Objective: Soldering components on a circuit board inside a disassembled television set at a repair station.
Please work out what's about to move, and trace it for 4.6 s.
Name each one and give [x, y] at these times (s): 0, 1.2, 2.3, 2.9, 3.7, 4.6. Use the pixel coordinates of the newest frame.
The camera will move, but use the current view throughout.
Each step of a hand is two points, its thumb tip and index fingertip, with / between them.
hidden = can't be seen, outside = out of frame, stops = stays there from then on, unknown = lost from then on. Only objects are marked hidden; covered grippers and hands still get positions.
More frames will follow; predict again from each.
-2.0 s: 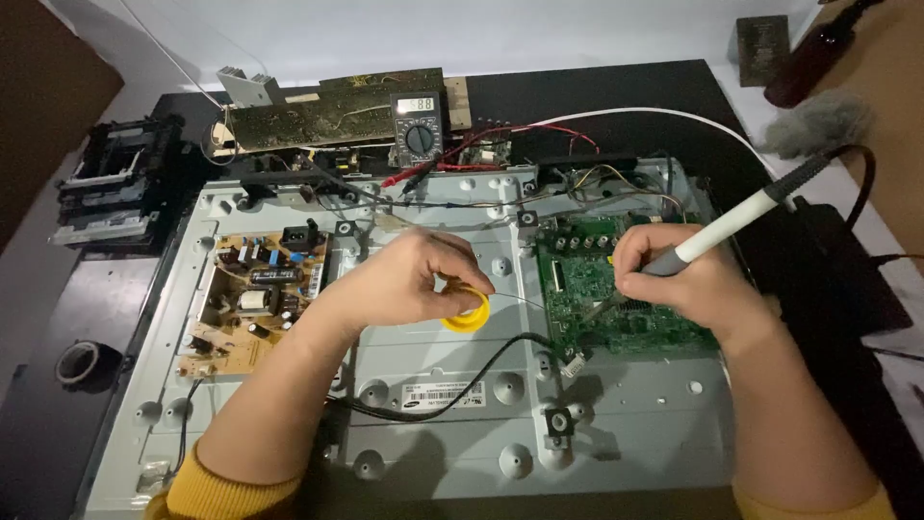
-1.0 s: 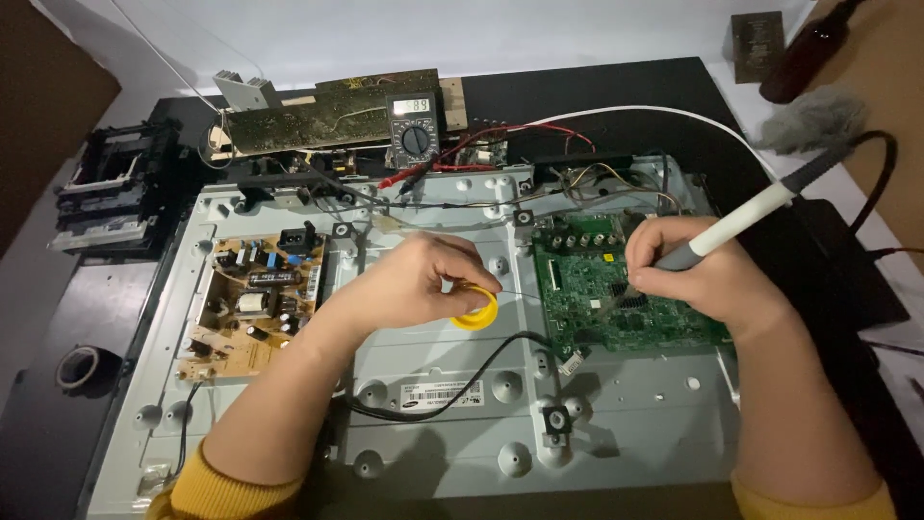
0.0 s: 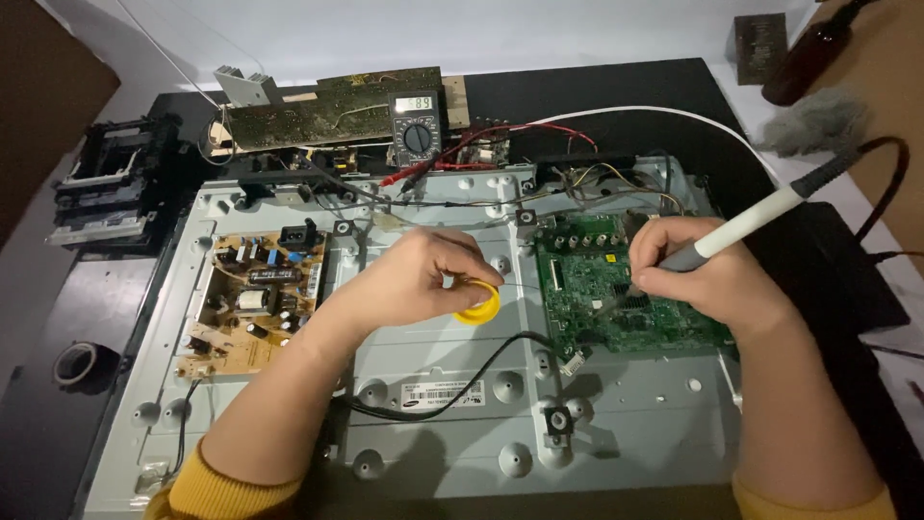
white and gray soldering iron: [735, 230] [731, 229] [754, 214] [744, 218] [736, 224] [736, 223]
yellow spool of solder wire: [476, 300] [477, 303] [527, 297] [516, 348] [520, 347] [523, 350]
left hand: [486, 295]/[502, 289] [487, 299]/[501, 290] [543, 294]/[554, 288] [523, 336]/[534, 334] [523, 335]/[537, 335] [528, 341]/[541, 338]
right hand: [635, 280]/[655, 282] [630, 276]/[649, 279] [646, 256]/[657, 260] [643, 260]/[655, 268] stops

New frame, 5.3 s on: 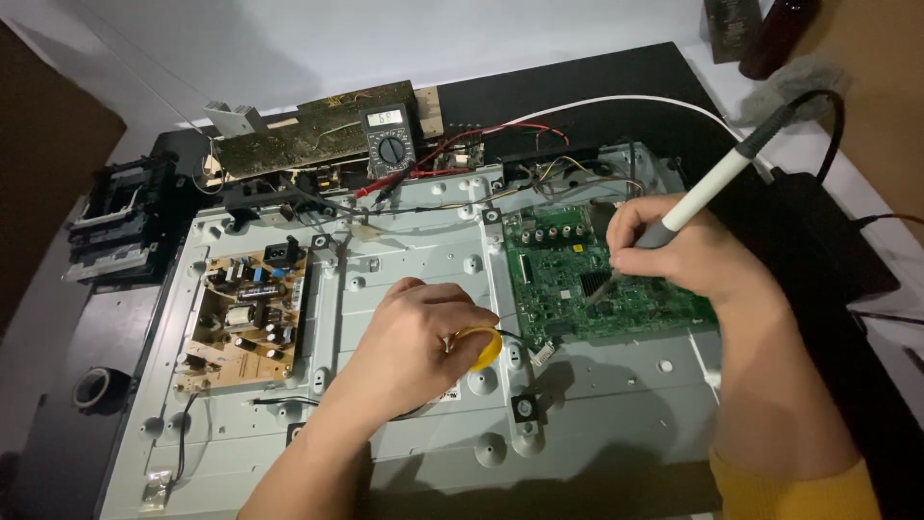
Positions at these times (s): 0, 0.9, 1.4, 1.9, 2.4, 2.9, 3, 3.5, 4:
right hand: [613, 265]/[630, 260] [611, 266]/[622, 264] [610, 268]/[625, 263] [615, 266]/[634, 263] [612, 274]/[626, 272] stops

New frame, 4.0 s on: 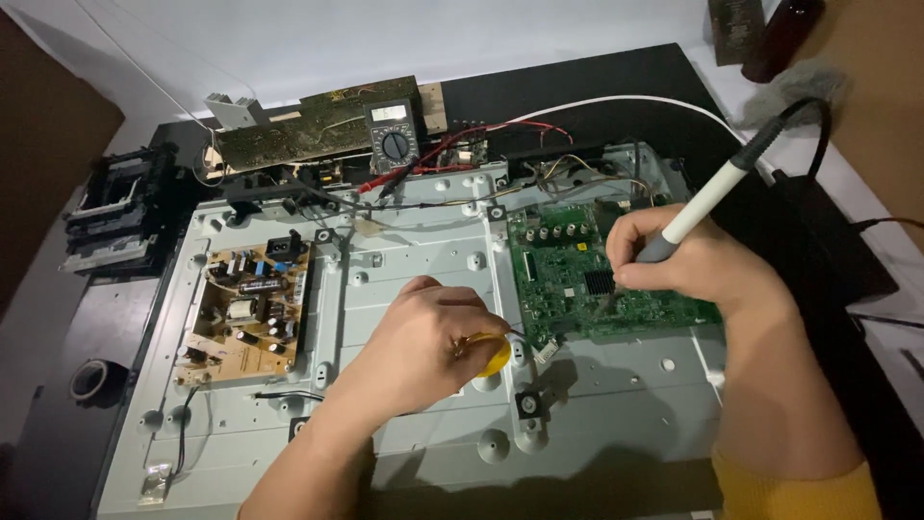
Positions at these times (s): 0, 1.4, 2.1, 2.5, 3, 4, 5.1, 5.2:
white and gray soldering iron: [694, 211] [703, 210] [703, 210] [702, 208] [701, 208] [737, 201] stops
yellow spool of solder wire: [489, 354] [498, 358] [499, 358] [496, 358] [496, 359] [521, 335] [514, 335] [514, 334]
left hand: [488, 340]/[501, 349] [503, 345]/[512, 348] [503, 346]/[508, 351] [499, 346]/[511, 349] [503, 349]/[510, 350] [521, 317]/[533, 325] stops
right hand: [617, 280]/[629, 276] [625, 282]/[640, 278] [626, 281]/[636, 275] [625, 280]/[637, 276] [625, 280]/[637, 275] [648, 269]/[667, 269] stops

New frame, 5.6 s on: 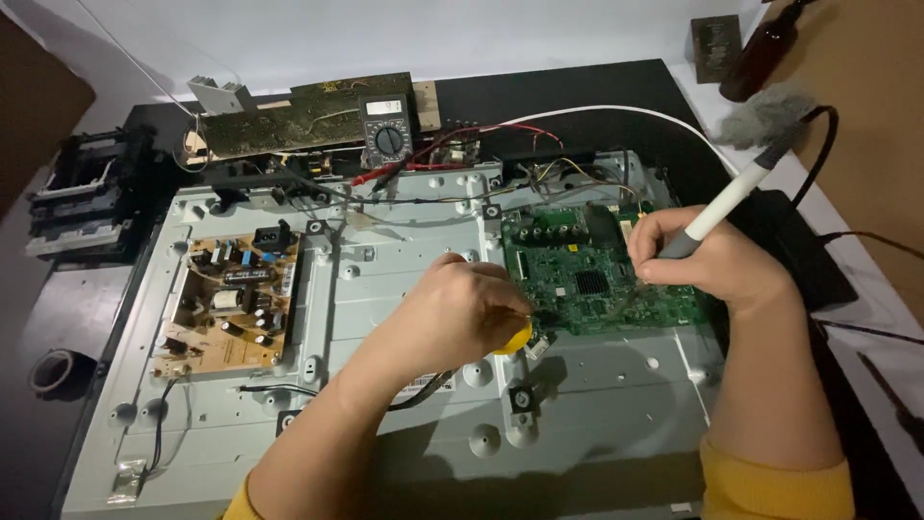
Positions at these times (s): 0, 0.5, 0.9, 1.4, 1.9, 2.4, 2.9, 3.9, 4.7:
white and gray soldering iron: [716, 209] [718, 209] [775, 197] [747, 202] [730, 206] [730, 205] [731, 205] [733, 206] [767, 199]
yellow spool of solder wire: [510, 331] [510, 332] [522, 324] [529, 331] [527, 331] [528, 332] [527, 334] [531, 339] [538, 331]
left hand: [516, 315]/[524, 324] [512, 317]/[523, 326] [532, 311]/[538, 311] [537, 321]/[544, 317] [529, 317]/[540, 316] [536, 321]/[543, 316] [538, 326]/[543, 319] [539, 330]/[545, 324] [546, 322]/[554, 321]
right hand: [637, 272]/[658, 272] [638, 275]/[659, 272] [676, 258]/[693, 255] [660, 267]/[670, 263] [651, 270]/[659, 262] [654, 269]/[663, 266] [654, 268]/[664, 267] [656, 271]/[664, 267] [680, 262]/[692, 259]

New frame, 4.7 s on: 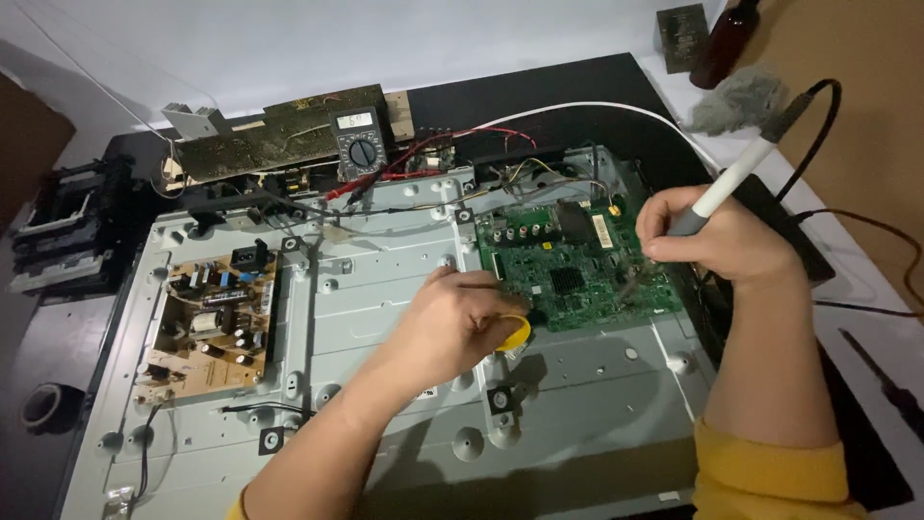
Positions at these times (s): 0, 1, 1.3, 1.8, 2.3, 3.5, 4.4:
white and gray soldering iron: [725, 185] [711, 190] [710, 189] [746, 182] [729, 187] [725, 189] [762, 208]
yellow spool of solder wire: [510, 331] [517, 337] [518, 338] [523, 338] [532, 342] [544, 347] [542, 349]
left hand: [516, 322]/[525, 320] [526, 325]/[532, 320] [526, 330]/[533, 326] [532, 327]/[537, 325] [540, 334]/[547, 331] [554, 337]/[554, 344] [548, 345]/[542, 346]
right hand: [649, 252]/[659, 249] [643, 257]/[653, 254] [642, 256]/[651, 254] [666, 247]/[677, 246] [658, 252]/[664, 251] [652, 254]/[663, 251] [665, 263]/[672, 253]

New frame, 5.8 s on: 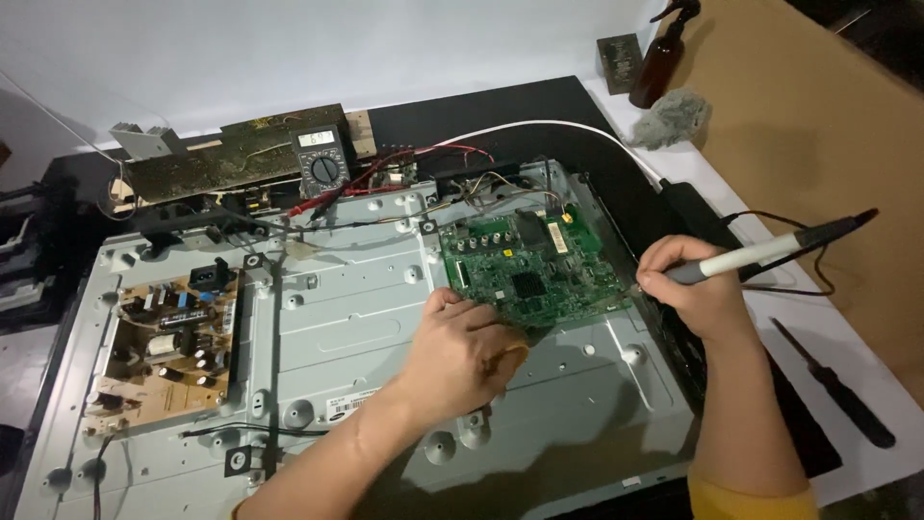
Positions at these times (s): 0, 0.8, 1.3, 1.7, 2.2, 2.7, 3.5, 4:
white and gray soldering iron: [741, 257] [741, 255] [740, 256] [738, 253] [755, 251] stops
left hand: [515, 347]/[514, 350] [516, 354]/[509, 354] [515, 358]/[514, 354] [515, 353]/[516, 351] [505, 345]/[496, 348] [527, 342]/[518, 349] [530, 332]/[530, 334] [535, 331]/[536, 329]
right hand: [638, 275]/[650, 278] [643, 272]/[657, 275] [642, 272]/[656, 275] [640, 271]/[656, 273] [649, 269]/[666, 270] [662, 270]/[678, 272] [661, 262]/[674, 268] [658, 263]/[670, 270]

